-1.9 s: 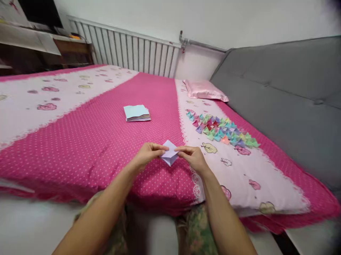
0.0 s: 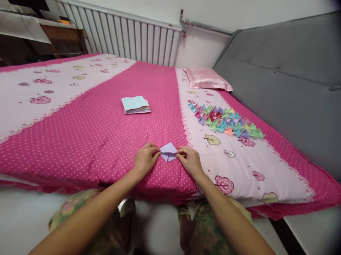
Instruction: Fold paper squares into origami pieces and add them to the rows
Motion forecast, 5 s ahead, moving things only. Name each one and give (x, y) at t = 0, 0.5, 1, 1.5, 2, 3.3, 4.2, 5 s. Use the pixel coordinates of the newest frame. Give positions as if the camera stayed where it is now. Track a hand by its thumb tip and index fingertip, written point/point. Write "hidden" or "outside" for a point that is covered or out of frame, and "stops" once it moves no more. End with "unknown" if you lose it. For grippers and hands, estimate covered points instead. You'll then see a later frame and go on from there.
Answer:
left hand: (160, 152)/(161, 152) (161, 149)/(159, 151) (158, 149)/(159, 149) (162, 153)/(166, 154) (161, 154)/(164, 156) (171, 147)/(169, 151) (166, 147)/(167, 150) (173, 149)/(169, 153)
right hand: (177, 155)/(175, 154) (177, 151)/(177, 154) (178, 152)/(178, 151) (176, 154)/(169, 154) (184, 157)/(179, 156) (175, 146)/(176, 138) (172, 150)/(169, 147) (170, 151)/(175, 145)

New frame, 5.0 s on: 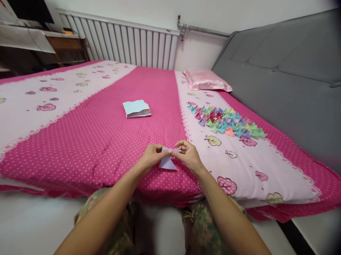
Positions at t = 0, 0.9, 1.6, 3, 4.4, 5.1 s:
lavender origami paper: (168, 159) (169, 155) (171, 152) (168, 144) (167, 148) (168, 141)
left hand: (174, 151)/(170, 155) (169, 145)/(169, 153) (175, 157)/(170, 162) (172, 152)/(171, 148) (170, 148)/(170, 149) (168, 146)/(167, 147)
right hand: (171, 153)/(176, 147) (181, 140)/(178, 140) (171, 152)/(173, 154) (174, 148)/(172, 141) (174, 148)/(172, 146) (180, 144)/(179, 145)

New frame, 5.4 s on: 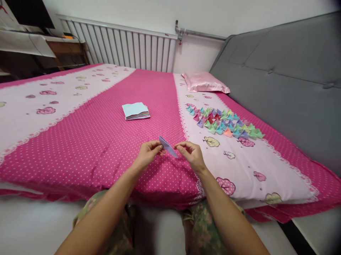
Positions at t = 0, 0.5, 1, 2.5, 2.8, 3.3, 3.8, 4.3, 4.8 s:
lavender origami paper: (168, 147) (168, 149) (165, 147) (175, 153) (175, 154) (176, 153) (170, 151) (169, 149) (172, 155)
left hand: (166, 147)/(167, 147) (167, 147)/(168, 149) (165, 145)/(165, 146) (172, 152)/(169, 151) (172, 151)/(170, 151) (177, 157)/(177, 150) (169, 150)/(173, 142) (171, 152)/(171, 140) (175, 158)/(171, 140)
right hand: (177, 147)/(175, 147) (172, 153)/(171, 150) (172, 154)/(170, 150) (174, 151)/(170, 148) (171, 153)/(168, 148) (176, 153)/(171, 148) (175, 151)/(168, 144) (173, 150)/(167, 146) (170, 152)/(170, 148)

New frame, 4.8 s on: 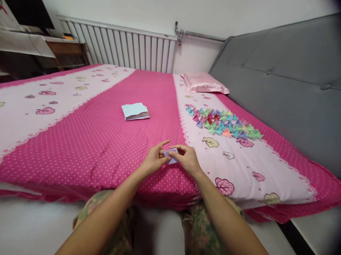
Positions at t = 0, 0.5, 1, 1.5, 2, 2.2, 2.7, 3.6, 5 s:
left hand: (174, 158)/(170, 141) (177, 162)/(175, 165) (177, 163)/(175, 166) (175, 158)/(174, 160) (176, 161)/(174, 164) (175, 160)/(174, 163) (177, 161)/(176, 165) (174, 154)/(171, 161) (169, 150)/(169, 151)
right hand: (170, 152)/(169, 149) (175, 146)/(173, 148) (174, 146)/(173, 148) (170, 151)/(169, 151) (177, 144)/(177, 151) (176, 145)/(172, 145) (169, 151)/(169, 153) (173, 146)/(170, 148) (171, 152)/(172, 149)

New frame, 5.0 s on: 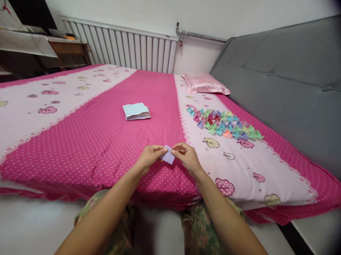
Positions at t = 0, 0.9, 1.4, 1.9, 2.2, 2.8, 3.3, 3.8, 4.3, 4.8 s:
left hand: (170, 149)/(170, 151) (167, 149)/(166, 154) (169, 151)/(167, 155) (170, 151)/(167, 157) (170, 149)/(169, 158) (169, 147)/(169, 149) (171, 149)/(171, 150) (171, 151)/(170, 144) (173, 152)/(171, 156) (172, 153)/(171, 157)
right hand: (172, 152)/(172, 149) (169, 162)/(163, 156) (166, 157)/(163, 155) (166, 157)/(168, 157) (167, 156)/(170, 157) (172, 150)/(173, 149) (172, 150)/(176, 146) (170, 153)/(169, 152) (174, 148)/(174, 147) (175, 148)/(174, 147)

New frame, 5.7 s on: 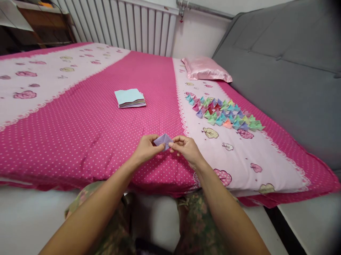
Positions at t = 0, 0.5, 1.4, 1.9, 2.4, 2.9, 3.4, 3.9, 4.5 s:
lavender origami paper: (163, 142) (166, 133) (169, 138) (168, 137) (169, 136) (169, 134) (168, 136) (168, 137) (168, 139)
left hand: (165, 145)/(163, 147) (169, 140)/(167, 138) (168, 141)/(167, 142) (165, 141)/(167, 139) (170, 143)/(168, 137) (168, 141)/(166, 137) (167, 139)/(163, 142) (168, 139)/(165, 129) (165, 138)/(168, 133)
right hand: (168, 144)/(171, 143) (170, 139)/(173, 141) (173, 137)/(174, 142) (172, 139)/(172, 136) (174, 139)/(173, 136) (175, 138)/(174, 135) (173, 138)/(172, 139) (172, 137)/(176, 135) (172, 138)/(170, 134)

